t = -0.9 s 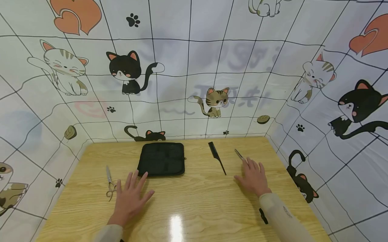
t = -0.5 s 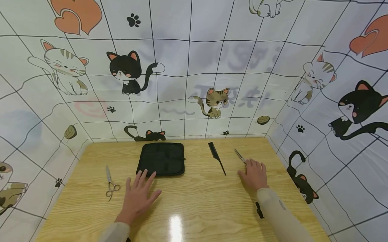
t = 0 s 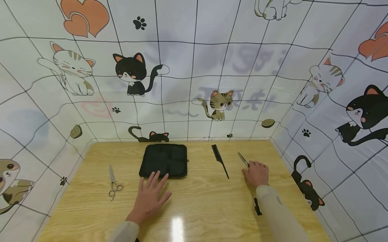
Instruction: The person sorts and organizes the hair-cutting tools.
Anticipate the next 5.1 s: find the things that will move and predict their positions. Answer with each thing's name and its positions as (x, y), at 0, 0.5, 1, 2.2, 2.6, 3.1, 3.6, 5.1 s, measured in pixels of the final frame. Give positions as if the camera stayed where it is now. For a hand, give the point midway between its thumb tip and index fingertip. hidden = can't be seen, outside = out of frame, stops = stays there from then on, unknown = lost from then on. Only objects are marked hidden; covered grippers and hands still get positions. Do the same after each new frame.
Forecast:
silver thinning scissors: (246, 163) (246, 164) (244, 165) (239, 166) (236, 160) (224, 160) (213, 160) (192, 168)
right hand: (249, 165) (249, 166) (249, 170) (243, 171) (240, 165) (226, 160) (214, 162) (193, 171)

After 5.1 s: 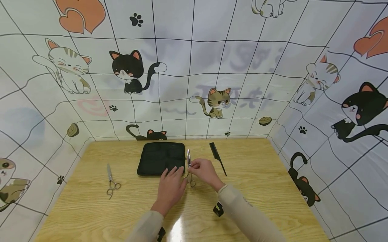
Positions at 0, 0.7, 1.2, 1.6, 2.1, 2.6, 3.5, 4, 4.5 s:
silver thinning scissors: (190, 166) (187, 166) (184, 167) (174, 169) (164, 167) (156, 169) (148, 170) (147, 169) (144, 167)
black zippered tool case: (162, 159) (162, 159) (162, 159) (162, 159) (162, 159) (162, 159) (163, 161) (167, 165) (170, 169)
left hand: (188, 174) (188, 175) (184, 176) (175, 175) (164, 174) (155, 175) (148, 176) (146, 175) (141, 173)
right hand: (191, 169) (187, 169) (186, 171) (190, 171) (187, 163) (180, 161) (179, 167) (183, 170) (187, 173)

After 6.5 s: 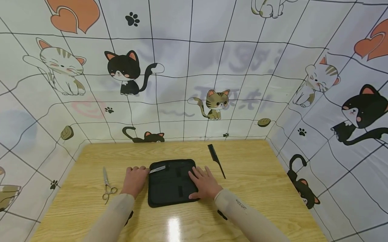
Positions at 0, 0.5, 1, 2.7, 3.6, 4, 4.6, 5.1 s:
silver thinning scissors: (151, 171) (154, 170) (157, 170) (164, 168) (170, 166) stops
left hand: (149, 173) (152, 172) (156, 172) (160, 170) (164, 168) (159, 170) stops

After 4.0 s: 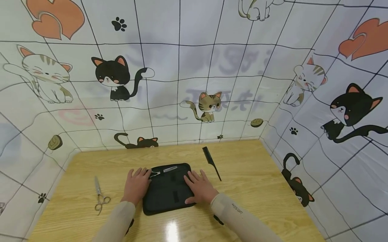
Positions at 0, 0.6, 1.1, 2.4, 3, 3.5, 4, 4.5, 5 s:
left hand: (153, 176) (151, 177) (152, 176) (157, 175) stops

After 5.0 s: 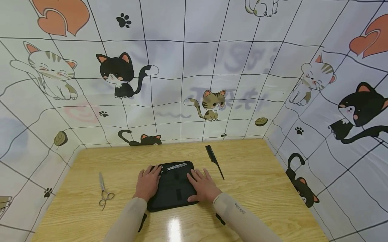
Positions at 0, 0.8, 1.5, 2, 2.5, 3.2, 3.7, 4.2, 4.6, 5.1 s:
left hand: (163, 172) (159, 175) (150, 178) (135, 180) (116, 184) (110, 193) stops

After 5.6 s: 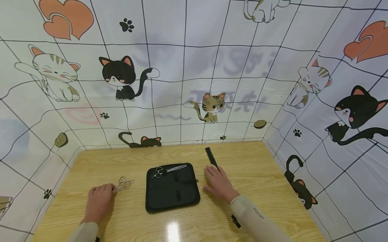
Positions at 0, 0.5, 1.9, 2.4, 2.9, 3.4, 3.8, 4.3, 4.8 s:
silver cutting scissors: (115, 190) (124, 186) (172, 181) (176, 182) (179, 182) (182, 182) stops
left hand: (116, 190) (126, 187) (175, 181) (180, 181) (183, 181) stops
right hand: (206, 178) (202, 178) (184, 177) (185, 176) (187, 177) (188, 180) (188, 182) stops

